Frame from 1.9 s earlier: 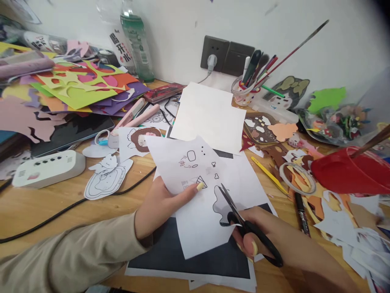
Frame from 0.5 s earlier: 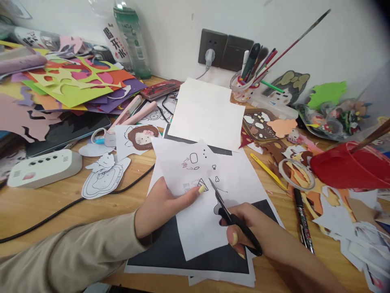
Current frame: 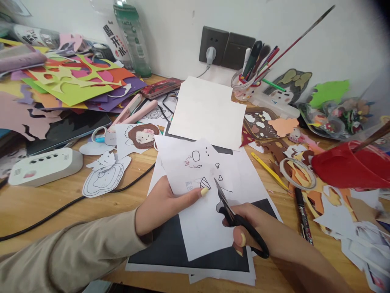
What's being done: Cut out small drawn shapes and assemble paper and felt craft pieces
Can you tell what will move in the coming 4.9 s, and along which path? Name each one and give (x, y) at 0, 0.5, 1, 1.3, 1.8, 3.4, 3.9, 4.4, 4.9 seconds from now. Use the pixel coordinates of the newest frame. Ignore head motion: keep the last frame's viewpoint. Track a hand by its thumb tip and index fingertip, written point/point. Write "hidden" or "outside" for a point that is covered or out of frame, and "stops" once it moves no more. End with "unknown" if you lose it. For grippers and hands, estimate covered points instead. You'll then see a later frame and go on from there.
black-handled scissors: (229, 211) (228, 212) (224, 212) (223, 210) (225, 206) (231, 214) (237, 197) (229, 203) (225, 206)
white paper sheet with small drawings: (200, 191) (197, 192) (198, 197) (198, 198) (204, 189) (198, 196) (203, 183) (208, 169) (207, 174)
small striped paper cutout: (205, 184) (204, 185) (205, 188) (205, 189) (210, 186) (208, 198) (211, 187) (215, 176) (208, 177)
left hand: (205, 188)/(202, 174) (205, 186)/(204, 171) (206, 190)/(205, 173) (207, 191)/(206, 175) (208, 189)/(208, 202) (200, 197)/(186, 206) unknown
right hand: (224, 235)/(235, 244) (226, 238)/(238, 245) (221, 233)/(228, 239) (216, 229)/(230, 241) (220, 218)/(226, 235) (230, 235)/(239, 245) (231, 208)/(232, 233) (219, 213)/(222, 233) (215, 218)/(219, 238)

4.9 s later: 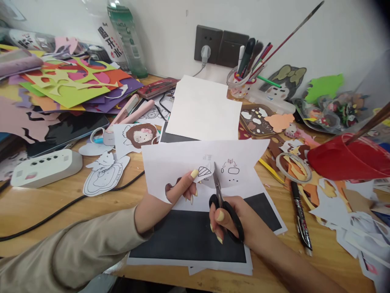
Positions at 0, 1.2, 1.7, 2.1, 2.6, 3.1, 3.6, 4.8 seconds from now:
black-handled scissors: (220, 199) (223, 206) (219, 201) (217, 203) (222, 209) (220, 205) (222, 211) (221, 208)
white paper sheet with small drawings: (202, 169) (198, 171) (199, 164) (200, 161) (199, 163) (206, 160) (213, 171) (205, 160)
small striped paper cutout: (204, 172) (202, 179) (205, 175) (204, 177) (201, 187) (203, 184) (199, 193) (200, 177)
left hand: (197, 171)/(194, 195) (196, 177)/(184, 196) (201, 180)/(195, 198) (201, 178)/(204, 194) (198, 187)/(193, 204) (203, 186)/(203, 203) (202, 192)/(195, 213) (200, 179)/(202, 195)
right hand: (210, 209)/(215, 230) (214, 218)/(227, 239) (210, 212)/(222, 235) (207, 213)/(215, 237) (214, 228)/(227, 244) (207, 222)/(222, 239) (214, 230)/(225, 246) (211, 224)/(224, 240)

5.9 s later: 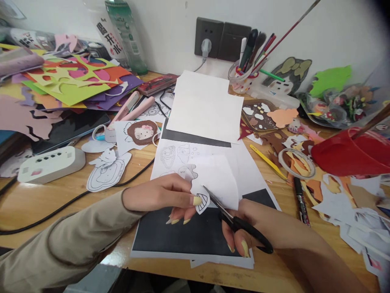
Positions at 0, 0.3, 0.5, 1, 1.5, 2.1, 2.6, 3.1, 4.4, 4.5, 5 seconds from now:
black-handled scissors: (230, 217) (230, 218) (230, 218) (229, 220) (224, 218) (236, 193) (274, 163) (274, 160) (226, 201) (231, 203) (246, 182)
small striped paper cutout: (202, 203) (202, 206) (202, 206) (201, 209) (199, 211) (201, 217) (198, 224) hidden (208, 224) (208, 223) (211, 202)
left hand: (202, 201)/(188, 222) (201, 204)/(186, 226) (200, 205)/(184, 226) (199, 209)/(180, 228) (198, 210)/(179, 228) (199, 217)/(184, 235) (195, 237)/(176, 220) (180, 276)/(201, 275) (218, 233)/(209, 212) (220, 230)/(210, 211) (216, 206)/(214, 215)
right hand: (232, 244)/(232, 250) (233, 244)/(243, 255) (233, 238)/(242, 253) (236, 245)/(237, 253) (228, 243)/(229, 251) (226, 207)/(234, 222) (260, 163)/(250, 183) (258, 164)/(248, 180) (209, 224)/(215, 224) (211, 222)/(217, 222) (222, 196)/(225, 203)

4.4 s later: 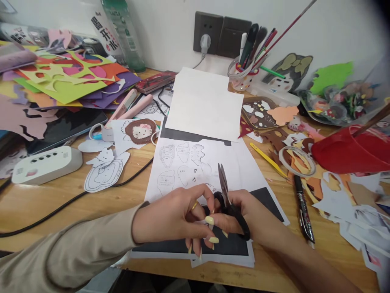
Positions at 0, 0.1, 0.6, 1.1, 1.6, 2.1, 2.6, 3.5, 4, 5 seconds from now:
black-handled scissors: (227, 200) (232, 202) (248, 181) (246, 182) (246, 180) (224, 200) (221, 202) (220, 204) stops
small striped paper cutout: (208, 225) (209, 223) (211, 201) (220, 212) (211, 194) (196, 173) (202, 179) (201, 180) (198, 173) (199, 177)
left hand: (219, 233)/(210, 212) (222, 231)/(211, 211) (217, 206)/(215, 215) (217, 210)/(217, 222) (210, 193)/(208, 194) (197, 169)/(191, 177) (202, 177)/(198, 183) (202, 179)/(197, 188) (198, 173)/(193, 182) (200, 177)/(198, 188)
right hand: (209, 224)/(216, 224) (212, 222)/(218, 222) (223, 195)/(226, 203) (223, 205)/(226, 203) (222, 199)/(228, 206) (216, 219)/(223, 223) (212, 220)/(219, 226) (210, 221)/(216, 230) (210, 218)/(218, 230) (209, 219)/(218, 234)

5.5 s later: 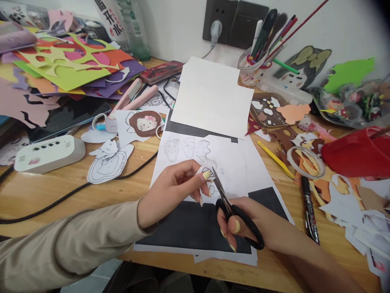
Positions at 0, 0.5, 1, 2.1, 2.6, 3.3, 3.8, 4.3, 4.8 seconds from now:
left hand: (209, 175)/(205, 186) (209, 177)/(205, 187) (209, 178)/(205, 187) (211, 178)/(207, 189) (211, 178)/(207, 191) (213, 182)/(207, 194) (216, 182)/(213, 194) stops
right hand: (219, 219)/(226, 236) (218, 219)/(232, 238) (219, 224)/(231, 235) (219, 223)/(228, 233) (222, 224)/(228, 234) (218, 225)/(236, 237) (218, 221)/(228, 234) (221, 220)/(229, 237) (220, 223)/(234, 238)

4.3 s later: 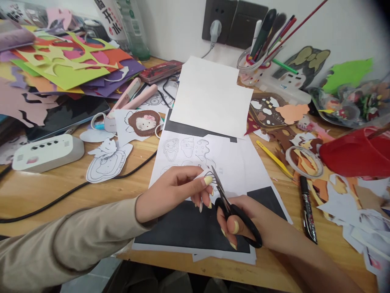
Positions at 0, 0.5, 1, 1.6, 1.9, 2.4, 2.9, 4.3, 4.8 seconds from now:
black-handled scissors: (227, 203) (227, 205) (229, 206) (222, 206) (217, 207) (216, 207) (217, 207) (223, 207) (229, 214)
small striped paper cutout: (208, 177) (208, 179) (209, 180) (206, 178) (204, 179) (202, 181) (203, 182) (205, 182) (204, 192)
left hand: (212, 178)/(211, 196) (212, 180)/(211, 196) (213, 183)/(211, 200) (212, 182)/(213, 199) (210, 182)/(212, 200) (209, 183)/(210, 203) (210, 185)/(209, 206) (210, 182)/(207, 201) (209, 189)/(200, 209)
right hand: (219, 219)/(228, 235) (218, 222)/(231, 236) (219, 225)/(235, 239) (213, 223)/(219, 235) (212, 226)/(221, 234) (212, 227)/(219, 235) (213, 225)/(218, 235) (219, 226)/(225, 239) (225, 242)/(237, 245)

